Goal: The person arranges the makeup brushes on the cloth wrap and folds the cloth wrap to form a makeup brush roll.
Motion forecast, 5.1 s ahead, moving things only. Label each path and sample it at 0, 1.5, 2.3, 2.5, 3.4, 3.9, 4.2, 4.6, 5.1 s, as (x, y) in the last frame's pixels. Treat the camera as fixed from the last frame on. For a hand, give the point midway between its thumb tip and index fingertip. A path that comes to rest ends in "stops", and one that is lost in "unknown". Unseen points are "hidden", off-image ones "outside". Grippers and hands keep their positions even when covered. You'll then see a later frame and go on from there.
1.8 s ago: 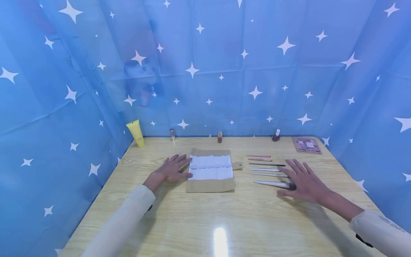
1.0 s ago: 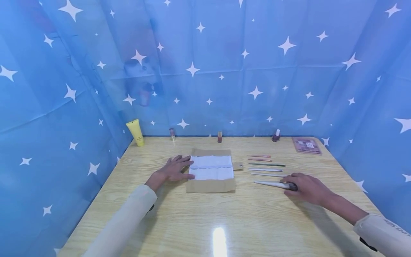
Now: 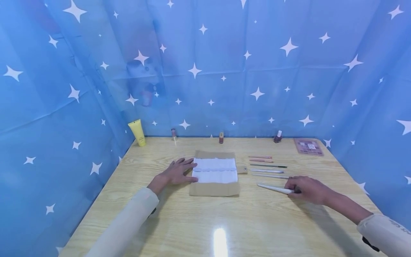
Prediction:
large white-handled powder brush: (279, 189) (256, 148) (234, 146) (229, 147) (211, 151) (205, 151) (203, 152) (201, 156) (199, 162)
right hand: (292, 193) (264, 145) (239, 137) (234, 137) (217, 143) (211, 143) (209, 144) (207, 149) (205, 156)

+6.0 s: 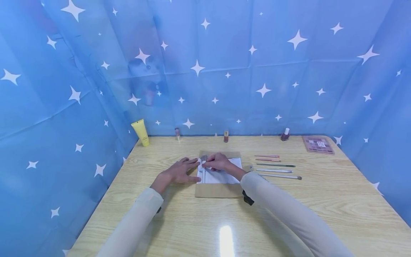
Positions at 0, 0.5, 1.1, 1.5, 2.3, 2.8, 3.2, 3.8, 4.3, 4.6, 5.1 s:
right hand: (210, 166) (209, 162) (208, 162) (208, 165) (209, 169) (216, 166) (227, 165) (255, 163) (280, 165) (293, 170) (299, 178)

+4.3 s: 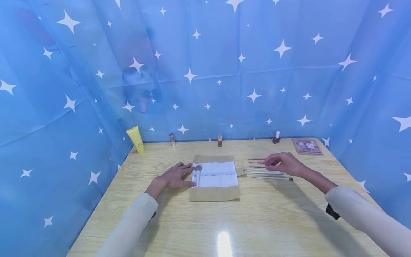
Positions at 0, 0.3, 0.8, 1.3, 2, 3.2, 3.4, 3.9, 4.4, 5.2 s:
slim white brush with dark bristles: (273, 178) (273, 178) (272, 178) (274, 180) (275, 168) (235, 155) (229, 155) (217, 155) (209, 153) (204, 158)
right hand: (271, 166) (284, 170) (290, 178) (292, 180) (284, 162) (241, 142) (235, 143) (222, 143) (214, 140) (210, 146)

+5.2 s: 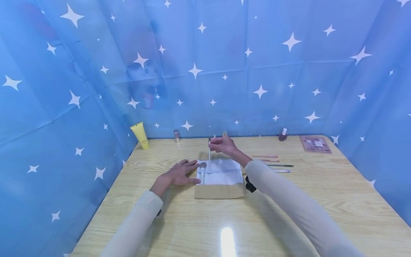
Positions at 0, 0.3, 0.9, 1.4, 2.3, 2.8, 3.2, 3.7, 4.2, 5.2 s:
slim white brush with dark bristles: (209, 156) (209, 157) (211, 161) (211, 168) (211, 173) stops
slim white brush with pale tip: (279, 171) (279, 171) (279, 171) (279, 171) (279, 171) (279, 171) (279, 171) (279, 171) (279, 171) (273, 166)
right hand: (214, 144) (214, 146) (216, 150) (216, 159) (216, 168) (219, 169) (231, 165) (253, 160) (279, 161) (291, 172)

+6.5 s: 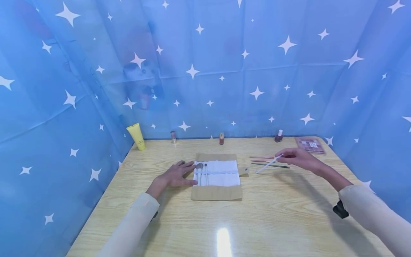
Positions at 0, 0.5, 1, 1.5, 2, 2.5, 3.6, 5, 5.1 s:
slim white brush with pale tip: (270, 163) (262, 159) (246, 153) (232, 151) (219, 153) (214, 156) (216, 169) (216, 175) (216, 175)
right hand: (283, 158) (270, 150) (252, 144) (236, 142) (223, 144) (218, 147) (220, 161) (225, 172) (225, 172)

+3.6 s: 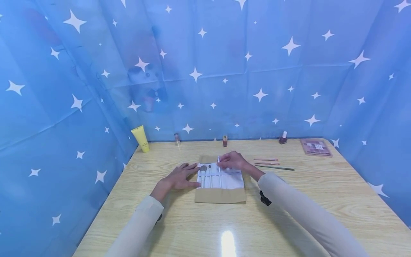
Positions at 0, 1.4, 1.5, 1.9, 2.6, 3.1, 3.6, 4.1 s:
right hand: (223, 163) (228, 175) (228, 174) (233, 171) (256, 163) (272, 158) (284, 160) (293, 167)

